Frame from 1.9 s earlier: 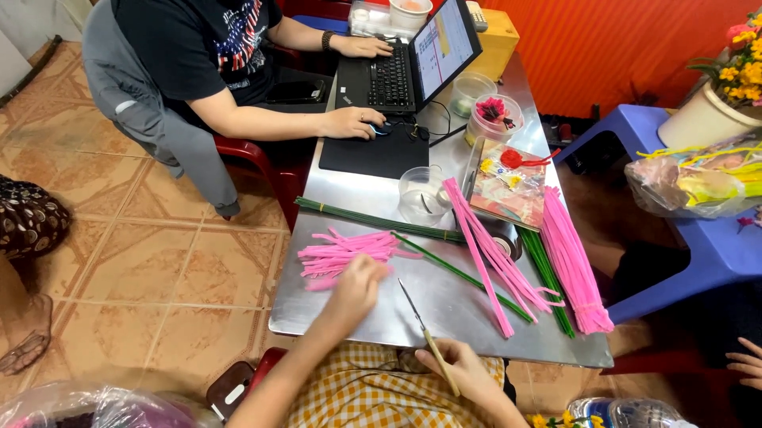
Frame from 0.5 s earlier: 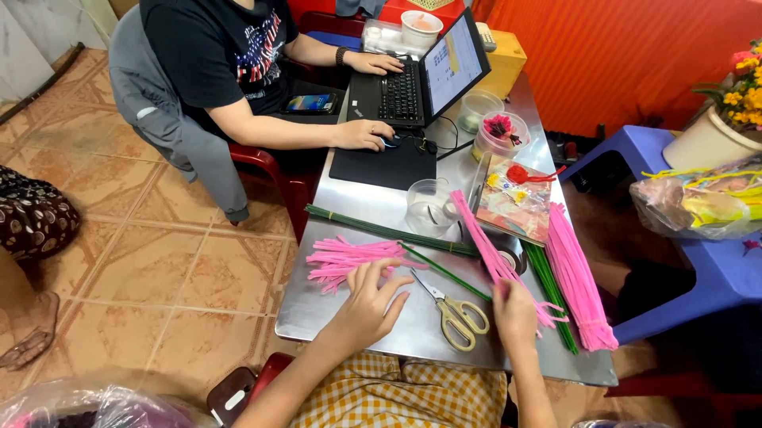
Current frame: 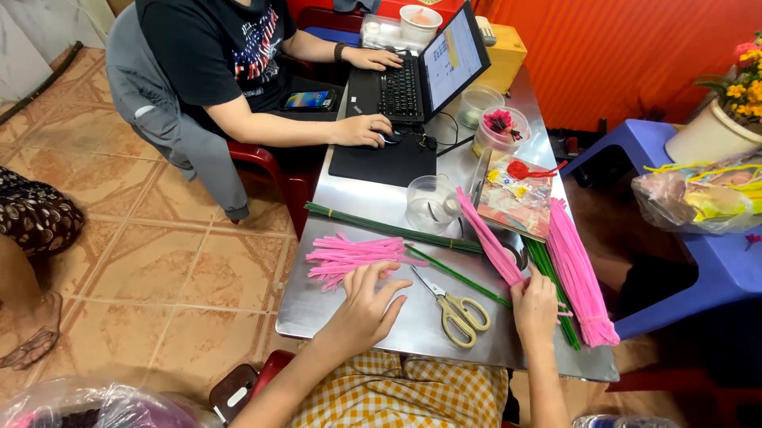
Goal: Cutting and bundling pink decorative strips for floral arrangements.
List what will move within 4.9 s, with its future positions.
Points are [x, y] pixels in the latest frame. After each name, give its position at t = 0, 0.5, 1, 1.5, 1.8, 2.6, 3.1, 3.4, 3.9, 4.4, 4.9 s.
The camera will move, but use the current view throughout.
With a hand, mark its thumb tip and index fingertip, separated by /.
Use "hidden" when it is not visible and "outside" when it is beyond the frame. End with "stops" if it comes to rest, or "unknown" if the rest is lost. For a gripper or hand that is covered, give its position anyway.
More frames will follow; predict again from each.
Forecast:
pink pipe cleaner: hidden [522, 250] [546, 253] [485, 274] [449, 308] [428, 280] [349, 324] [386, 338] [415, 311] [424, 364] [427, 366]
left hand: [402, 299]/[408, 285] [407, 305]/[413, 291] [417, 311]/[423, 298] [476, 282]/[468, 250] [425, 299]/[422, 296] [334, 246]/[350, 240] [344, 245]/[352, 238] [371, 260]/[380, 253] [332, 248]/[335, 255] [422, 308]/[421, 309] [429, 316]/[430, 319]
right hand: [522, 281]/[529, 266] [542, 279]/[540, 277] [546, 271]/[542, 268] [561, 278]/[553, 271] [489, 304]/[483, 296] [504, 320]/[499, 313] [482, 314]/[475, 300] [389, 344]/[376, 333] [499, 325]/[495, 317] [429, 325]/[428, 316] [430, 327]/[440, 325]

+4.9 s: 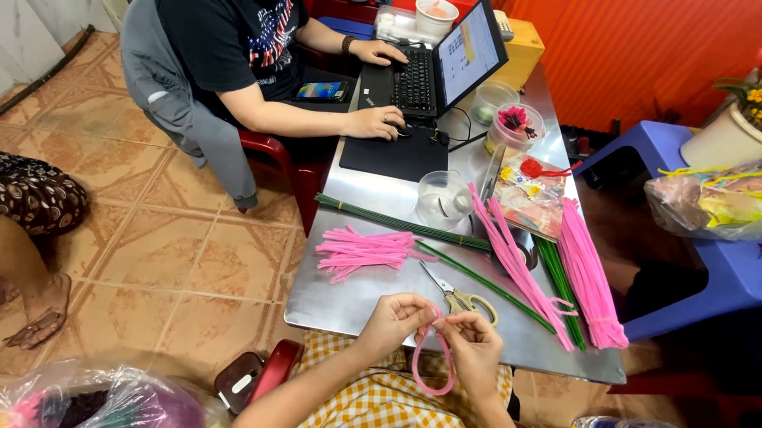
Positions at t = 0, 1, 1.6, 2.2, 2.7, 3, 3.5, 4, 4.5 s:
beige-handled scissors: [458, 300] [458, 300] [458, 300] [458, 300] [459, 304] [461, 313] [461, 345] [457, 336] [450, 341]
pink pipe cleaner: [432, 363] [408, 323] [401, 335] [420, 313] [414, 300] [390, 316] [396, 315] [404, 318] [403, 323]
left hand: [437, 313]/[437, 315] [392, 274]/[389, 283] [390, 278]/[383, 288] [433, 322]/[428, 306] [420, 302]/[414, 309] [423, 290]/[424, 292] [420, 278]/[428, 284] [433, 297]/[432, 314] [437, 303]/[433, 316]
right hand: [437, 324]/[447, 322] [418, 343]/[404, 344] [411, 369]/[399, 370] [438, 327]/[427, 317] [468, 326]/[477, 305] [465, 333]/[480, 328] [452, 355]/[440, 368] [459, 338]/[445, 368] [457, 338]/[440, 371]

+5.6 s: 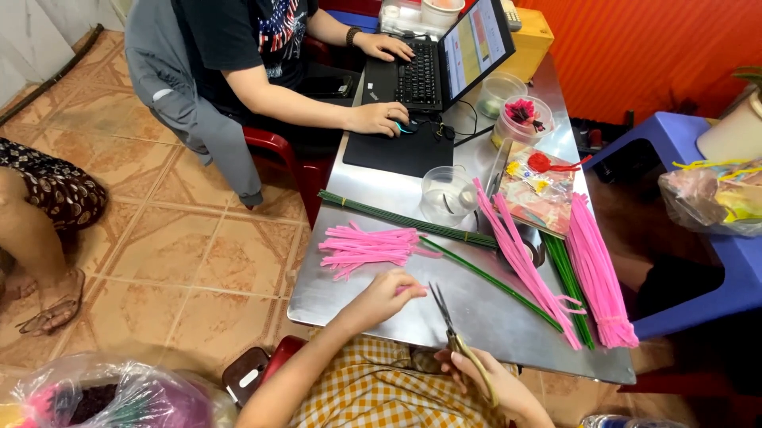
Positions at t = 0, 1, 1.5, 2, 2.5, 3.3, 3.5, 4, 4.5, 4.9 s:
beige-handled scissors: [457, 344] [468, 307] stops
pink pipe cleaner: hidden hidden hidden hidden hidden [525, 254] [487, 267] [455, 294] [415, 287] [425, 315]
left hand: [423, 288]/[423, 294] [425, 268]/[410, 234] [418, 268]/[413, 247] [409, 273]/[410, 256] [415, 300]/[418, 282] [407, 298]/[411, 279] [419, 297]/[425, 268] [412, 299]/[421, 295] [334, 231]/[344, 230] [359, 242]/[372, 242]
right hand: [449, 355]/[435, 357] [475, 324]/[482, 301] [517, 278]/[527, 261] [534, 269]/[542, 253] [525, 260]/[527, 255] [523, 256]/[525, 258] [501, 266]/[503, 256] [479, 297]/[472, 280] [476, 322]/[466, 296] [517, 325]/[517, 322]

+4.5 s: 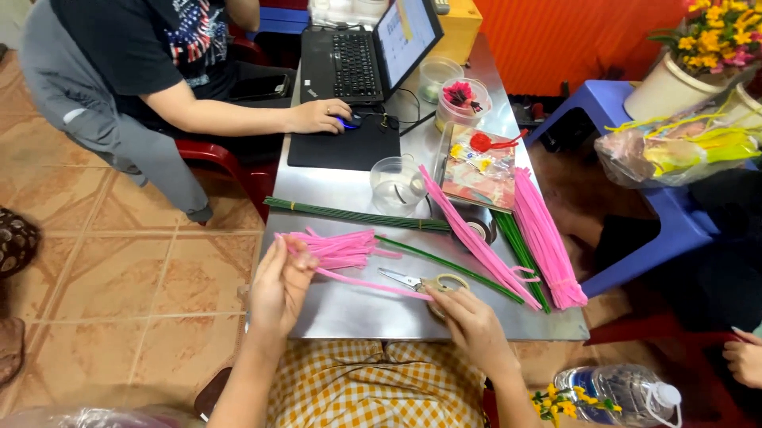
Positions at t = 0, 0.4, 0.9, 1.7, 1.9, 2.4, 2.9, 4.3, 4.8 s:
beige-handled scissors: [430, 285] [430, 285] [430, 285] [430, 285] [430, 285] [430, 285] [430, 285] [432, 292] [441, 303]
pink pipe cleaner: [375, 285] [389, 311] [385, 340] [387, 353] [401, 359] [370, 327] [363, 340] [362, 304] [372, 299]
left hand: [285, 241]/[295, 239] [314, 249]/[327, 247] [386, 290]/[397, 289] [395, 301]/[393, 311] [387, 293]/[389, 304] [346, 267]/[345, 283] [355, 290]/[355, 298] [392, 299]/[396, 298] [392, 290]/[403, 304]
right hand: [439, 309]/[426, 287] [479, 306]/[478, 303] [392, 313]/[385, 313] [394, 319]/[395, 317] [390, 317]/[380, 314] [384, 354]/[371, 352] [379, 364]/[363, 363] [447, 304]/[445, 283] [451, 318]/[463, 305]

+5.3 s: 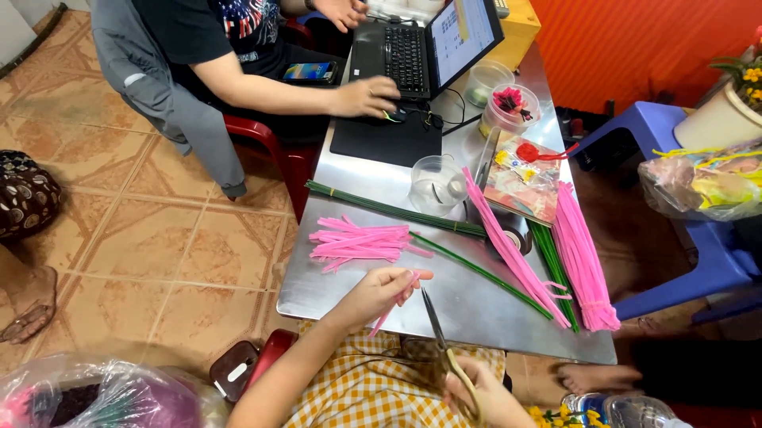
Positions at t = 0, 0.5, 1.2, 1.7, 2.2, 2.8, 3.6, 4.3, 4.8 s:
beige-handled scissors: [449, 354] [447, 356] [442, 351] [452, 341] [453, 303] [453, 292] stops
pink pipe cleaner: [392, 304] [398, 307] [420, 315] [338, 265] hidden hidden hidden hidden hidden
pink pipe cleaner: hidden hidden hidden hidden hidden hidden hidden [484, 246] [423, 277]
left hand: [414, 273]/[421, 288] [422, 288]/[424, 299] [433, 318]/[424, 326] [394, 259]/[398, 260] [413, 251]/[396, 225] [411, 252]/[404, 232] [404, 255]/[404, 238] [419, 255]/[413, 226] [363, 235]/[378, 232]
right hand: [442, 374]/[443, 383] [455, 370]/[442, 397] [440, 357]/[438, 382] [436, 354]/[444, 348] [458, 318]/[465, 303] [499, 248]/[510, 236] [505, 254]/[507, 251] [498, 260]/[498, 256] [452, 304]/[447, 285]

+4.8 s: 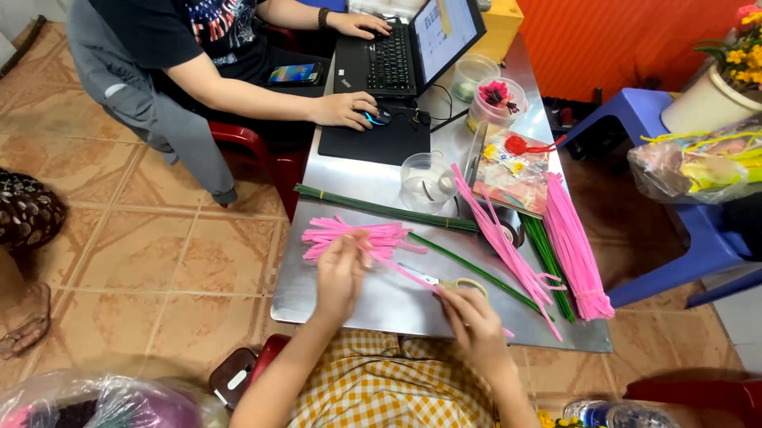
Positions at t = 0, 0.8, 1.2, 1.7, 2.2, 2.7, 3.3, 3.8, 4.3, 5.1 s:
beige-handled scissors: [445, 287] [445, 287] [445, 287] [445, 287] [445, 287] [445, 287] [445, 287] [447, 292] [450, 294] [456, 341]
pink pipe cleaner: [417, 279] [447, 285] [422, 348] [421, 356] [425, 358] [421, 321] [399, 303] [390, 295] [390, 294] [381, 299]
left hand: [355, 240]/[370, 236] [345, 237]/[348, 241] [420, 298]/[428, 297] [430, 314]/[431, 317] [432, 319]/[428, 324] [417, 300]/[418, 318] [382, 272]/[384, 254] [392, 310]/[411, 304] [417, 288]/[425, 282] [398, 262]/[418, 270]
right hand: [447, 305]/[441, 286] [554, 308]/[556, 299] [448, 322]/[450, 310] [431, 328]/[434, 320] [427, 327]/[417, 325] [421, 328]/[411, 329] [436, 318]/[425, 305] [457, 313]/[456, 289] [458, 310]/[465, 287] [453, 352]/[443, 361]

